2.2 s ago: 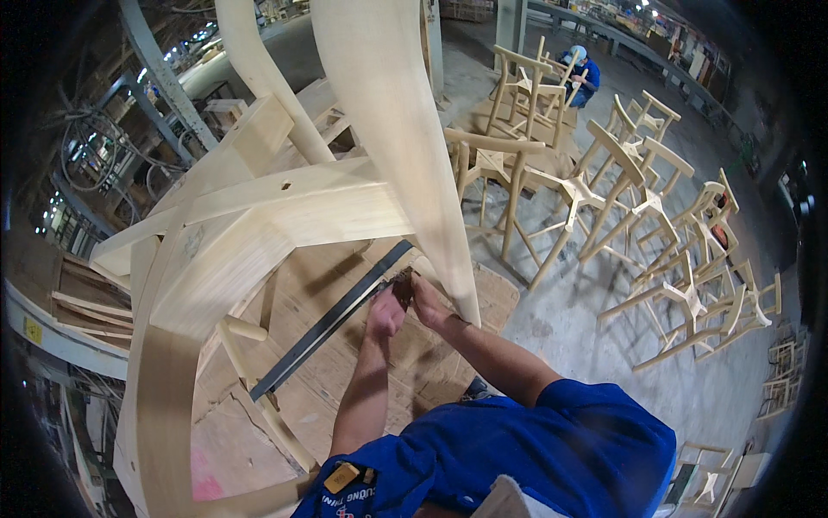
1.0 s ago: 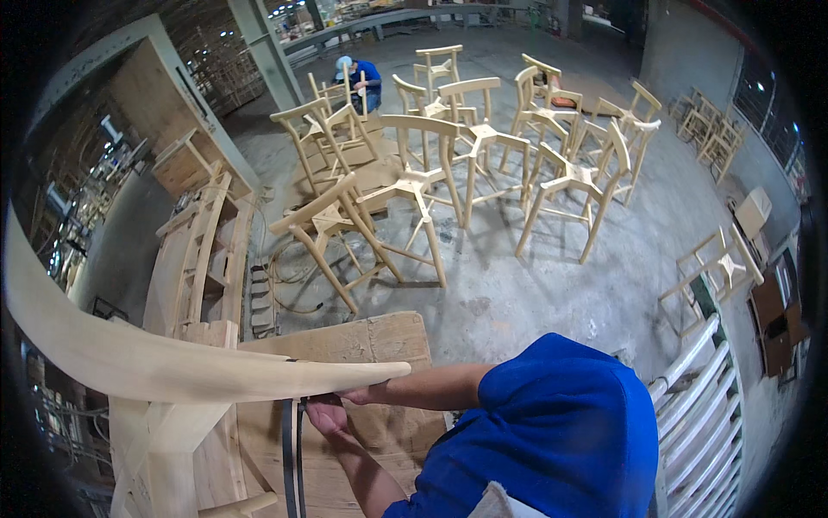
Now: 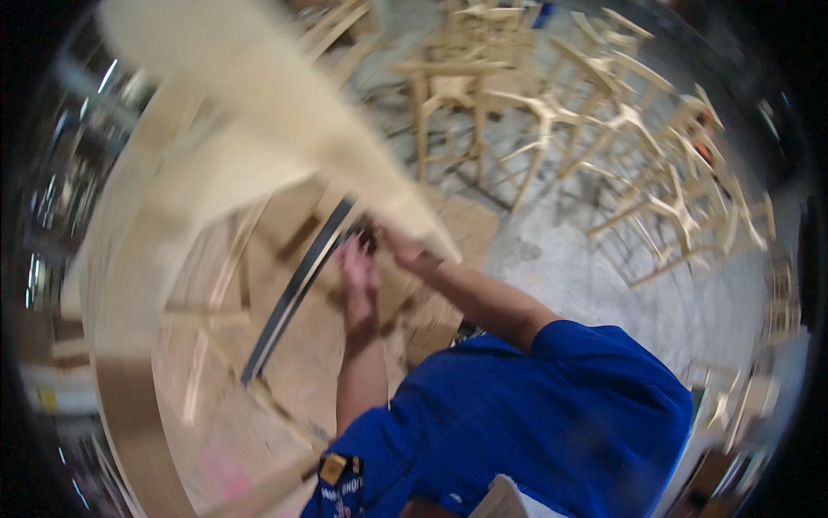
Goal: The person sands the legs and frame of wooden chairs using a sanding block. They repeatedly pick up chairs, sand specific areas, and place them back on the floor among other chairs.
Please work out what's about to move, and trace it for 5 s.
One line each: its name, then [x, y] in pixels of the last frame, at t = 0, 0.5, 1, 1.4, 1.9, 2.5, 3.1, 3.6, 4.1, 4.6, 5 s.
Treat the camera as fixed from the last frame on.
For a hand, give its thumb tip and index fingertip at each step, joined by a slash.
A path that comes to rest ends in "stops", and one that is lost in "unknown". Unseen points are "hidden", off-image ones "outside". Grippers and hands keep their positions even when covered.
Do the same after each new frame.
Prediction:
black ratchet strap with metal buckle: [317, 259] [312, 263] [309, 261] [305, 258] [294, 263] [308, 264] [310, 271] [281, 293] [291, 284] [293, 285] [301, 274]
left hand: [349, 238]/[351, 229] [372, 254]/[349, 233] [377, 256]/[347, 238] [366, 263]/[341, 242] [370, 266]/[331, 244] [377, 271]/[333, 244] [359, 269]/[339, 234] [338, 234]/[314, 215] [348, 230]/[324, 217] [351, 235]/[330, 213] [354, 248]/[340, 231]
right hand: [382, 229]/[374, 229] [365, 215]/[357, 215] [369, 221]/[361, 219] [364, 206]/[363, 227] [354, 207]/[344, 211] [358, 209]/[347, 206] [368, 212]/[359, 203] [359, 211]/[355, 231] [364, 209]/[362, 233] [369, 220]/[369, 242] [370, 219]/[370, 241]

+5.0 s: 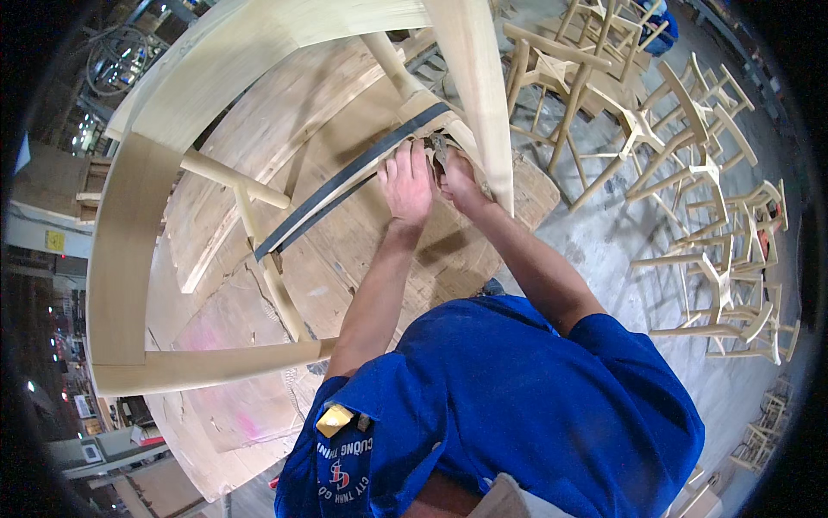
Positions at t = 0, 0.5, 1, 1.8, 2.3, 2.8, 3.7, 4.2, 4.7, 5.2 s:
black ratchet strap with metal buckle: [365, 166] [363, 173] [360, 177] [361, 175] [361, 177] [362, 186] [336, 270] [353, 378] [358, 352] [369, 349]
brown cardboard padding scraps: [427, 109] [427, 109] [427, 109] [427, 109] [427, 109] [427, 109] [427, 109] [390, 125] [377, 284] [401, 301]
left hand: [426, 161]/[419, 139] [436, 160]/[419, 140] [438, 154]/[420, 149] [439, 159]/[420, 160] [440, 160]/[421, 162] [419, 239]/[406, 240] [380, 421]/[373, 427] [328, 440]/[338, 441] [344, 386]/[344, 379] [382, 355]/[371, 342]
right hand: [449, 145]/[442, 164] [455, 138]/[442, 148] [458, 139]/[449, 155] [459, 144]/[451, 161] [460, 144]/[452, 162] [432, 225]/[428, 227] [415, 181]/[414, 172] [393, 165]/[396, 177] [375, 301]/[383, 304] [402, 320]/[407, 322]

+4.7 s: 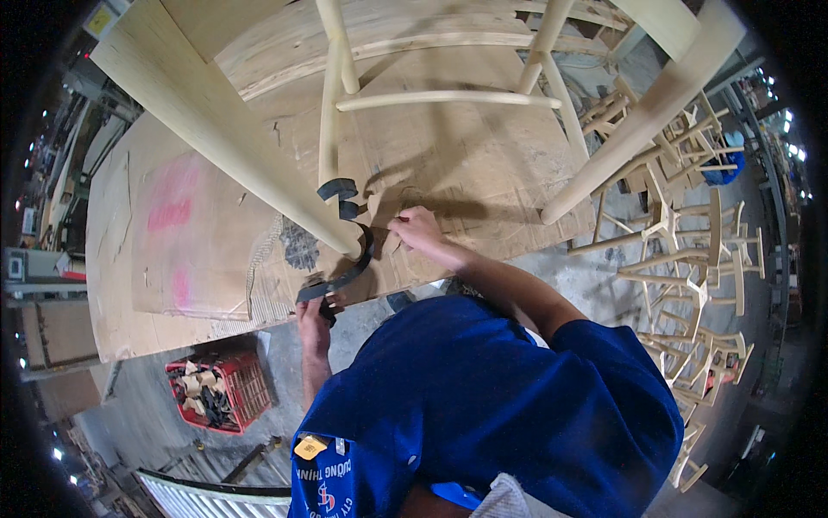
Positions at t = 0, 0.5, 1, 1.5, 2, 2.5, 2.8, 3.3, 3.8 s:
black ratchet strap with metal buckle: [352, 265] [368, 266] [344, 293] [323, 390] [231, 473] [178, 467] [160, 450] [195, 409] hidden
brown cardboard padding scraps: [399, 210] [415, 237] [418, 273] [315, 375] [241, 374] [174, 446] [171, 401] [171, 401] hidden
left hand: [318, 294]/[319, 288] [373, 280]/[368, 262] [324, 349]/[323, 346] [290, 507]/[288, 505] outside [195, 479]/[197, 480] [169, 462]/[165, 459] [207, 412]/[212, 410] [200, 352]/[205, 350]
right hand: [391, 224]/[396, 231] [408, 255]/[410, 260] [428, 282]/[417, 249] [325, 383]/[275, 362] [221, 391]/[206, 378] [158, 441]/[156, 443] [197, 418]/[202, 415] [265, 355]/[266, 347] [341, 391]/[346, 383]

